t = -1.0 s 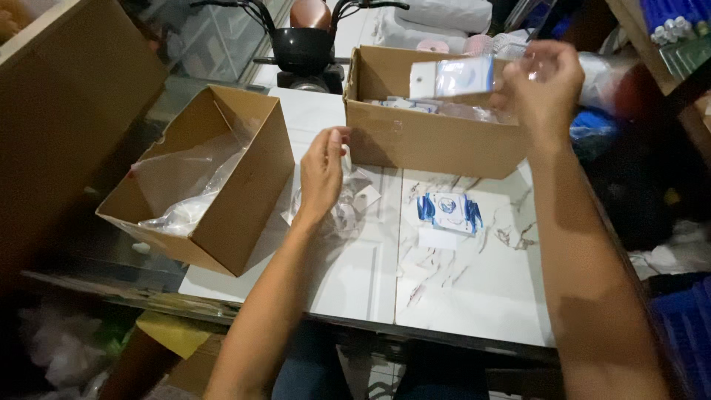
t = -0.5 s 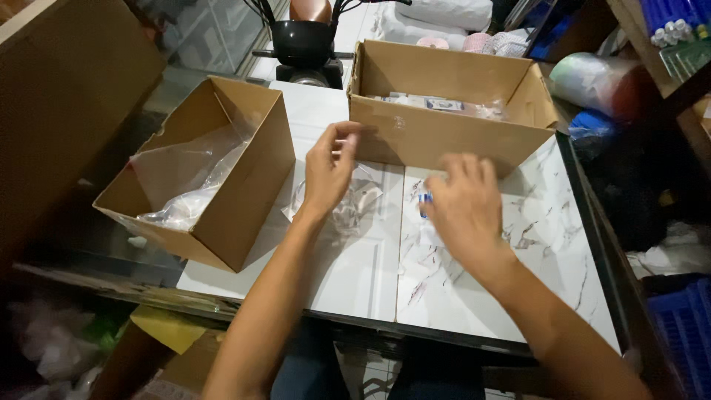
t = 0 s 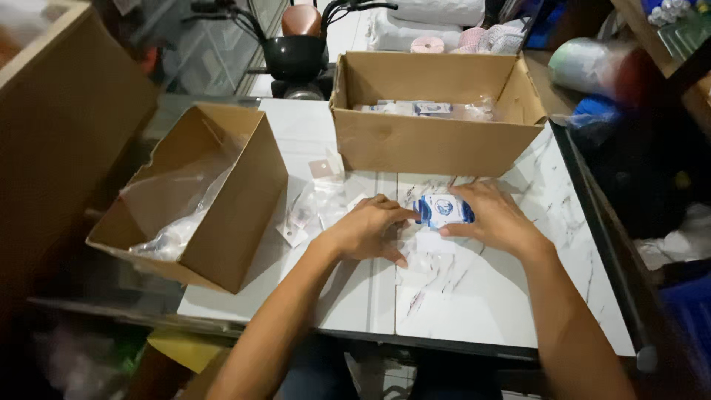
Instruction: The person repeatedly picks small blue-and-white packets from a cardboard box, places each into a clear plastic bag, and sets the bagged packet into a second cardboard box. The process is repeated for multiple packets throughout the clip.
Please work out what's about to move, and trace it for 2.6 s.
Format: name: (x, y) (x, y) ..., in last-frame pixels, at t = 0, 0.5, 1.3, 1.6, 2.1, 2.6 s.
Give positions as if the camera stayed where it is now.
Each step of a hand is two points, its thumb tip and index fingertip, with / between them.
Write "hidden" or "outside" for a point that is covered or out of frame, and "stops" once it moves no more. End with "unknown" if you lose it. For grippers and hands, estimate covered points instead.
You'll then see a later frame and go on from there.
small clear plastic bag: (422, 247) (430, 239) (377, 159) stops
stack of blue-and-white packets: (444, 211) (463, 196) (442, 214) stops
left hand: (403, 269)/(417, 218) (405, 239)/(409, 228) (402, 200)/(401, 189) (397, 197)/(399, 188) (390, 191)/(393, 188) (391, 189)/(393, 186)
right hand: (443, 233)/(450, 192) (457, 219)/(454, 178) (454, 194)/(451, 179) (436, 216)/(443, 188) (461, 194)/(461, 186) (468, 200)/(467, 197)

